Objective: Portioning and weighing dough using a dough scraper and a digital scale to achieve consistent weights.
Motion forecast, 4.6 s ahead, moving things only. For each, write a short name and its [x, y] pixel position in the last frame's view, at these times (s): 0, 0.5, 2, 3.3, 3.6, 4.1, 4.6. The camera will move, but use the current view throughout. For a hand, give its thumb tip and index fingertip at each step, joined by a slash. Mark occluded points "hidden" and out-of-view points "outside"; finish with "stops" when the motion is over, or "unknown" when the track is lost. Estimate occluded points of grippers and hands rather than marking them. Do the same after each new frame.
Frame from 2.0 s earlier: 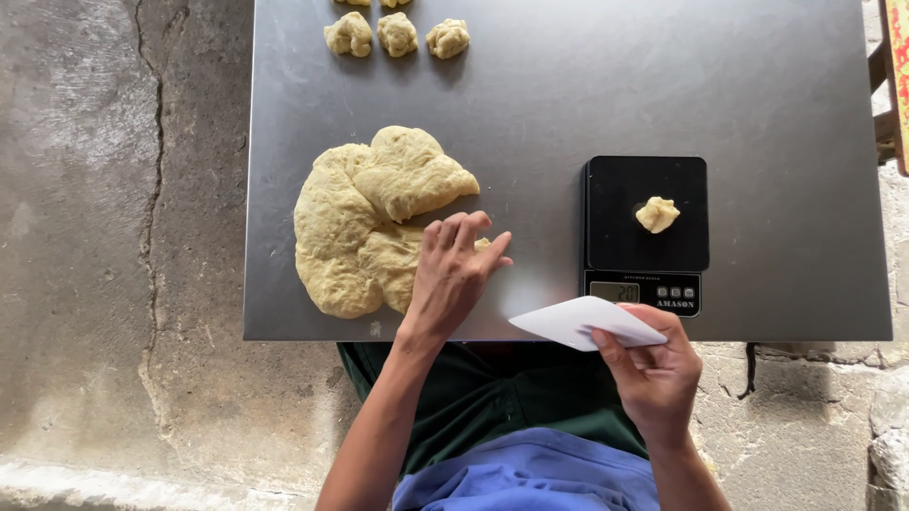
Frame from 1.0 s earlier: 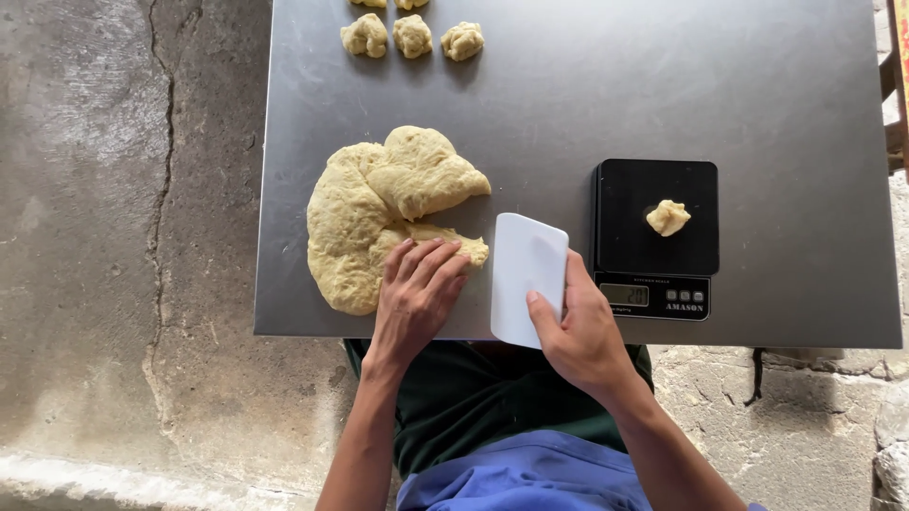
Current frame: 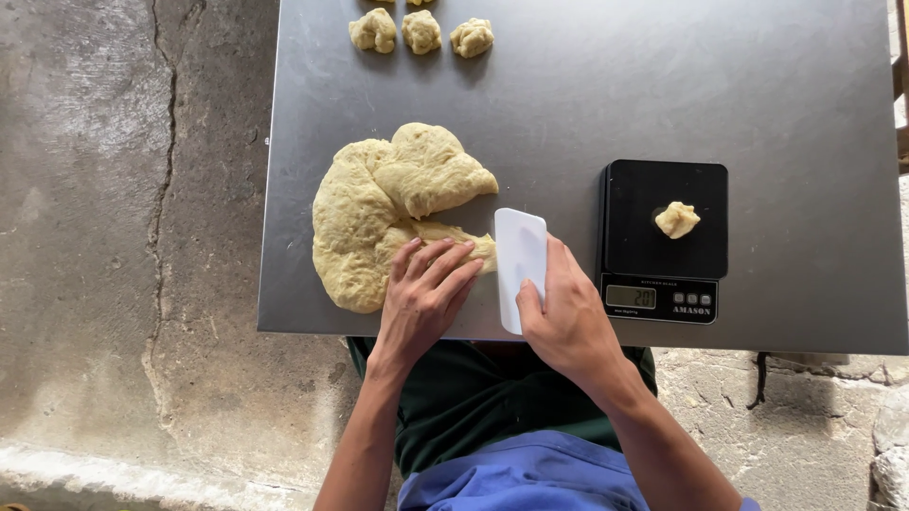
white plastic dough scraper: [520, 268] [523, 266] [508, 271] [474, 212] [473, 209] [499, 270] [556, 309]
right hand: [530, 283]/[530, 232] [531, 281]/[533, 227] [516, 285]/[514, 232] [479, 256]/[481, 233] [485, 254]/[487, 238] [519, 324]/[510, 298] [557, 331]/[566, 318]

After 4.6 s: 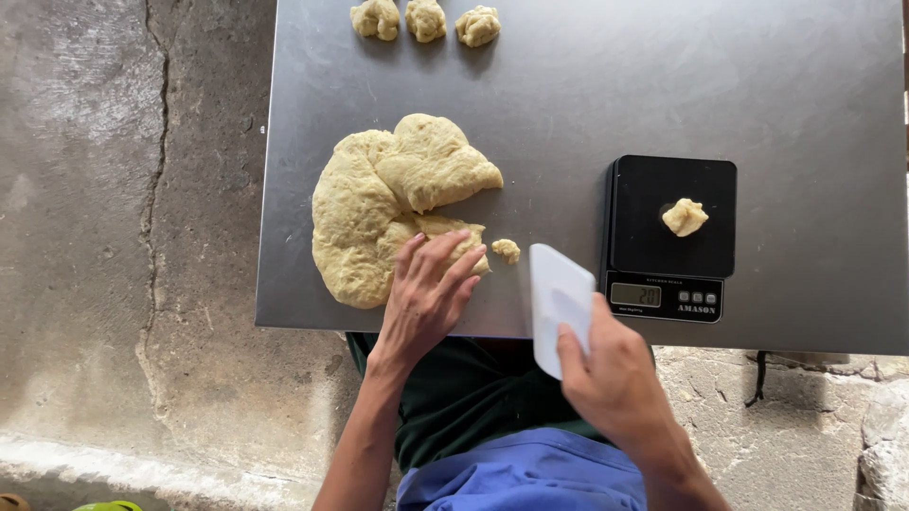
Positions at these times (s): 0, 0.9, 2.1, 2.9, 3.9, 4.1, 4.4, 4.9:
white plastic dough scraper: [561, 307] [536, 285] [522, 283] [522, 283] [522, 283] [521, 282] [520, 293] [587, 308]
small dough piece: [506, 250] [509, 266] [544, 270] [648, 221] stops
left hand: [473, 274]/[483, 249] [505, 276]/[506, 253] [526, 285]/[535, 258] [473, 282]/[484, 268] [467, 280]/[481, 270] [459, 276]/[473, 264] [488, 277]/[470, 221] [486, 259]/[486, 234]
right hand: [563, 329]/[571, 315] [552, 291]/[587, 237] [550, 285]/[548, 263] [556, 282]/[544, 273] [512, 297]/[504, 284] [494, 321]/[504, 274] [542, 338]/[512, 304] [627, 338]/[610, 312]

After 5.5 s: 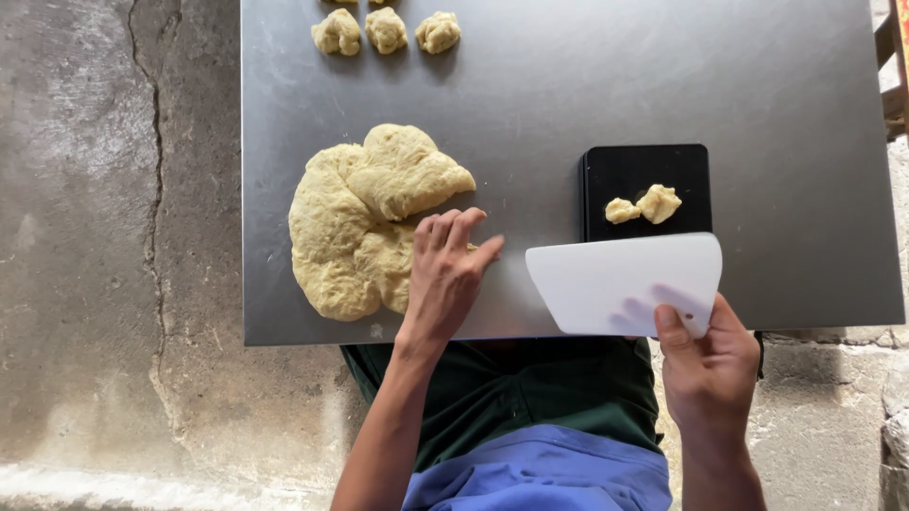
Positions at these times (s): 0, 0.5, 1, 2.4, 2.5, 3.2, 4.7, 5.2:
white plastic dough scraper: [625, 285] [574, 295] [501, 276] [458, 222] [456, 220] [475, 276] [543, 295] [513, 283]
left hand: [492, 249]/[496, 243] [461, 262]/[457, 244] [465, 261]/[464, 252] [454, 263]/[457, 252] [453, 261]/[457, 252] [455, 260]/[458, 251] [485, 273]/[482, 255] [478, 270]/[478, 255]
right hand: [662, 310]/[666, 279] [594, 296]/[591, 274] [510, 272]/[509, 257] [472, 250]/[471, 230] [471, 248]/[470, 227] [494, 314]/[490, 297] [544, 280]/[548, 290] [520, 276]/[553, 229]

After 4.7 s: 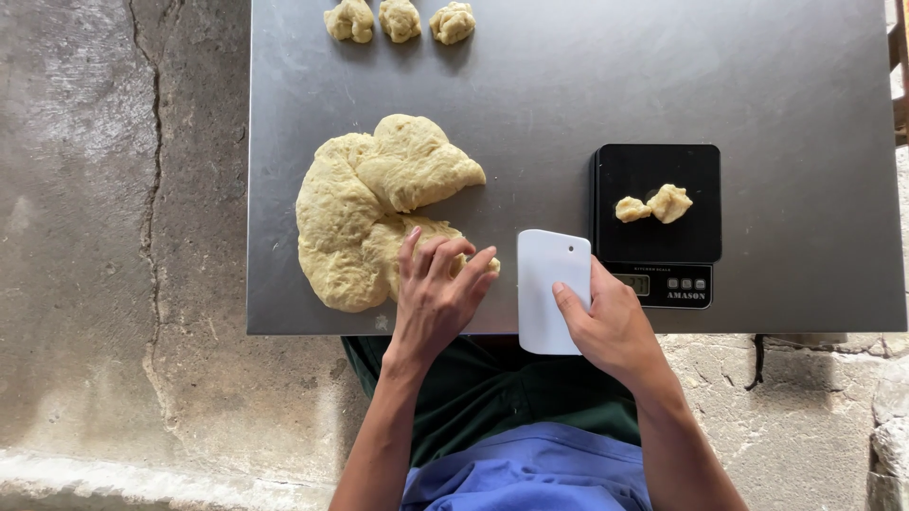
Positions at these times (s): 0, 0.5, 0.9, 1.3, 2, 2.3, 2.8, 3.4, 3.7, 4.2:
white plastic dough scraper: [552, 291] [521, 279] stops
smaller dough piece: [493, 265] [488, 259] [492, 265] [504, 279] [501, 270] [494, 270] [524, 272] [636, 226] [651, 222] [651, 227]
left hand: [493, 268]/[491, 250] [487, 265]/[488, 249] [489, 267]/[490, 257] [504, 285]/[504, 267] [504, 273]/[503, 254] [505, 280]/[493, 242] [518, 282]/[517, 264] [447, 268]/[453, 250] [447, 269]/[455, 255] [450, 268]/[457, 258]
right hand: [554, 276]/[557, 286] [528, 272]/[562, 225] [522, 275]/[556, 232] [508, 288]/[505, 270] [524, 279]/[505, 265] [510, 290]/[501, 262] [527, 280]/[537, 249] [628, 229]/[638, 221] [654, 220]/[660, 202] [498, 300]/[491, 294]

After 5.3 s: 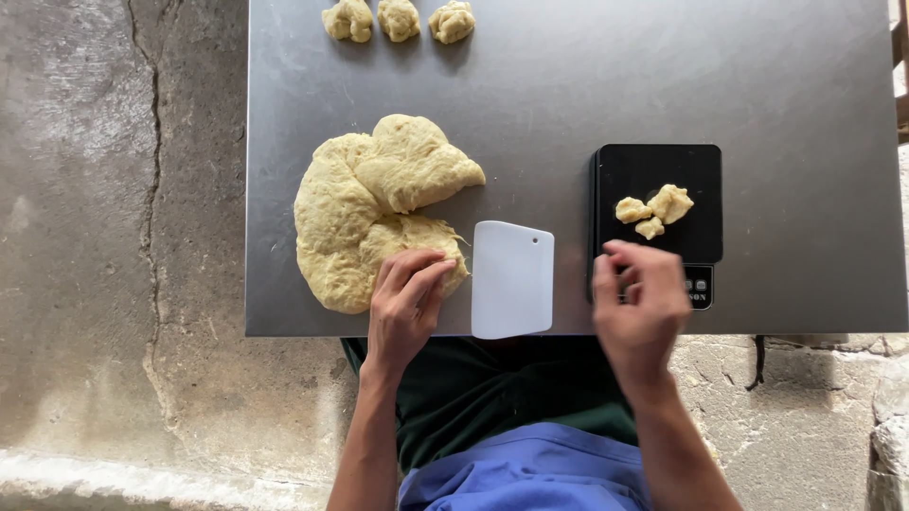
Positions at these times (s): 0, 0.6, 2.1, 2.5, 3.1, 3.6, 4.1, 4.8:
white plastic dough scraper: [513, 278] [513, 278] [511, 282] [567, 308] [595, 278] [548, 281] [523, 257] [554, 251]
smaller dough piece: [649, 227] [654, 227] [479, 279] [478, 272] [514, 268] [513, 269] [510, 269] [505, 263]
left hand: [443, 271]/[453, 262] [434, 286]/[455, 281] [480, 280]/[481, 261] [478, 274]/[481, 255] [510, 274]/[515, 261] [509, 275]/[510, 263] [506, 275]/[509, 267] [502, 270]/[508, 264]
right hand: [607, 257]/[609, 247] [655, 236]/[668, 221] [529, 332]/[500, 290] [582, 330]/[595, 323] [598, 284]/[612, 250] [556, 282]/[560, 241] [539, 282]/[536, 245] [564, 253]/[578, 218]

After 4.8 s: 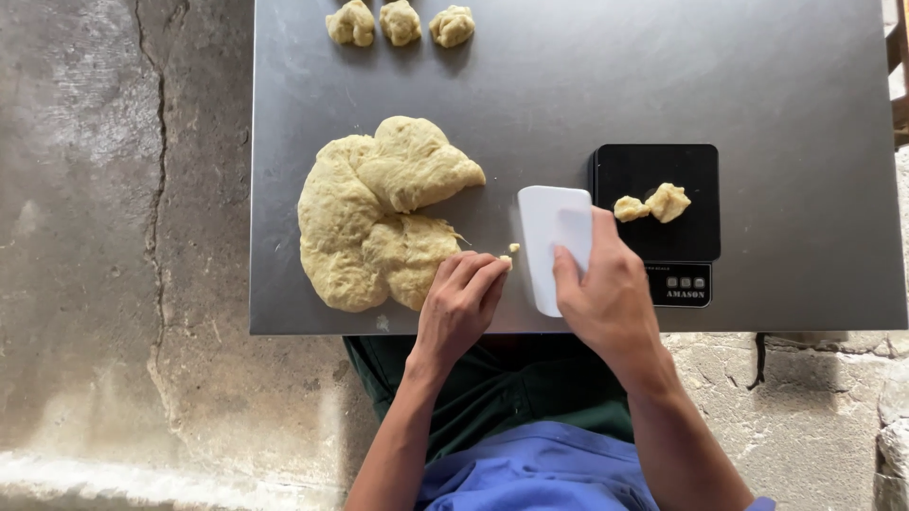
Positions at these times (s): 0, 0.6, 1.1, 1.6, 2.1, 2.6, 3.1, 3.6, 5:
white plastic dough scraper: [554, 250] [515, 259] stops
smaller dough piece: [506, 261] [490, 253] [497, 255] [550, 241] [658, 206] [661, 222] stops
left hand: [503, 269]/[509, 263] [473, 267]/[488, 249] [476, 271]/[498, 252] [483, 276]/[503, 258] [483, 280]/[500, 264] [483, 279]/[502, 263] [486, 274]/[506, 261] [486, 274]/[506, 261] [470, 288]/[469, 241]
right hand: [564, 251]/[577, 217] [517, 260]/[566, 202] [501, 275]/[519, 224] [558, 247]/[552, 236] [667, 211]/[670, 199] [686, 215]/[678, 208] [499, 298]/[498, 294] stops

